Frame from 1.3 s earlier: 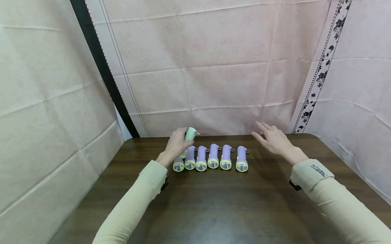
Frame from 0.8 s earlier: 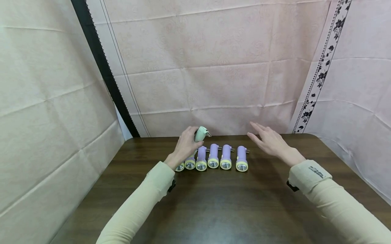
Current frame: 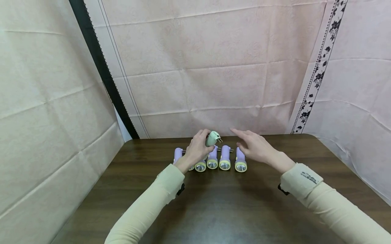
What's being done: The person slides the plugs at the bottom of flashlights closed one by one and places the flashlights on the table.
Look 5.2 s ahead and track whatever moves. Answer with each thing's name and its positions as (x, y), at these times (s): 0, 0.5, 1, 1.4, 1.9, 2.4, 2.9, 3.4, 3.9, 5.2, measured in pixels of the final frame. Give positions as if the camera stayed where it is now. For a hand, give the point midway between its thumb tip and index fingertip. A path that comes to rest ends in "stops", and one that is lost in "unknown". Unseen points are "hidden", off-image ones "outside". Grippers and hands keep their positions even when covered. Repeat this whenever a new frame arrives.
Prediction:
mint green flashlight: (211, 140) (212, 141) (211, 141) (209, 140) (209, 140) (209, 142) (185, 139) (170, 148) hidden (167, 155)
left hand: (212, 141) (213, 142) (214, 142) (214, 140) (215, 141) (215, 143) (189, 135) (171, 142) (169, 149) (181, 148)
right hand: (233, 136) (226, 141) (225, 140) (223, 138) (224, 138) (222, 139) (220, 143) (225, 146) (224, 146) (228, 149)

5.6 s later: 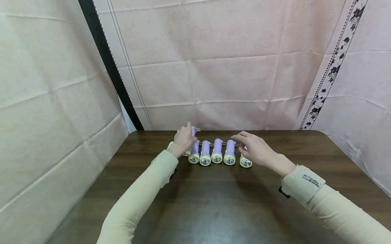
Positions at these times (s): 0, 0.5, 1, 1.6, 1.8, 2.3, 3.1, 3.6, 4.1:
purple flashlight: (191, 138) (207, 134) (215, 137) (218, 138) (218, 139) (219, 141) (187, 143) (183, 153) hidden
left hand: (191, 133) (207, 134) (214, 137) (217, 139) (217, 139) (218, 141) (191, 134) (187, 144) (186, 145)

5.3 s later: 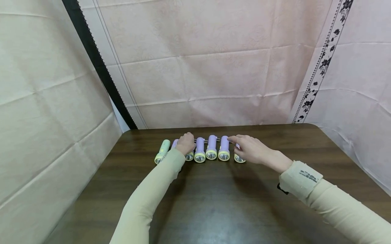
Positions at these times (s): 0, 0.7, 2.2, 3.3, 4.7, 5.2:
purple flashlight: (189, 150) (193, 138) (210, 137) (207, 142) (184, 153) (182, 152)
left hand: (190, 140) (195, 131) (214, 133) (212, 133) (189, 145) (198, 140)
right hand: (230, 143) (230, 139) (224, 139) (222, 134) (224, 140) (225, 141)

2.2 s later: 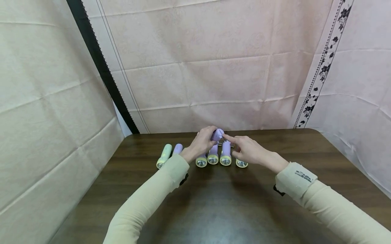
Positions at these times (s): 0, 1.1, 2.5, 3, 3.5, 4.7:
purple flashlight: (216, 137) (214, 139) (188, 155) (187, 154) stops
purple flashlight: (201, 159) (201, 159) (201, 159) (201, 159) (201, 152) (207, 142)
left hand: (216, 136) (215, 136) (191, 149) (199, 144) (202, 145) (207, 141)

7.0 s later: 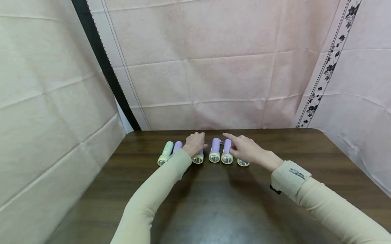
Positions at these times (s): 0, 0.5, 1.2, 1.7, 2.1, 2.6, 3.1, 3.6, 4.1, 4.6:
purple flashlight: (199, 152) (199, 155) (200, 162) stops
purple flashlight: (214, 150) (214, 150) (215, 152) (215, 146) (216, 139) (218, 141) (218, 143) (219, 144) stops
left hand: (204, 143) (203, 146) (217, 144) (214, 142) (217, 133) (218, 137) (218, 140) (218, 141) (221, 140) (223, 141)
right hand: (226, 142) (226, 143) (232, 143) (237, 141) (238, 136) (238, 137) (233, 141) (231, 143) stops

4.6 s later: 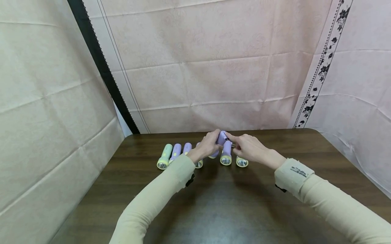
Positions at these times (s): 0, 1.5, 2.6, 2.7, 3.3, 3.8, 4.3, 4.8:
purple flashlight: (219, 143) (212, 154) (213, 149) stops
purple flashlight: (226, 153) (226, 153) (227, 153) (226, 153) (227, 145) (226, 139) (228, 140) (231, 142)
left hand: (221, 142) (214, 146) (225, 143) (228, 144) (228, 139) (226, 136) (227, 139) (231, 140)
right hand: (228, 141) (232, 142) (238, 142) (238, 142) (245, 140) (251, 136) (247, 138) (244, 142)

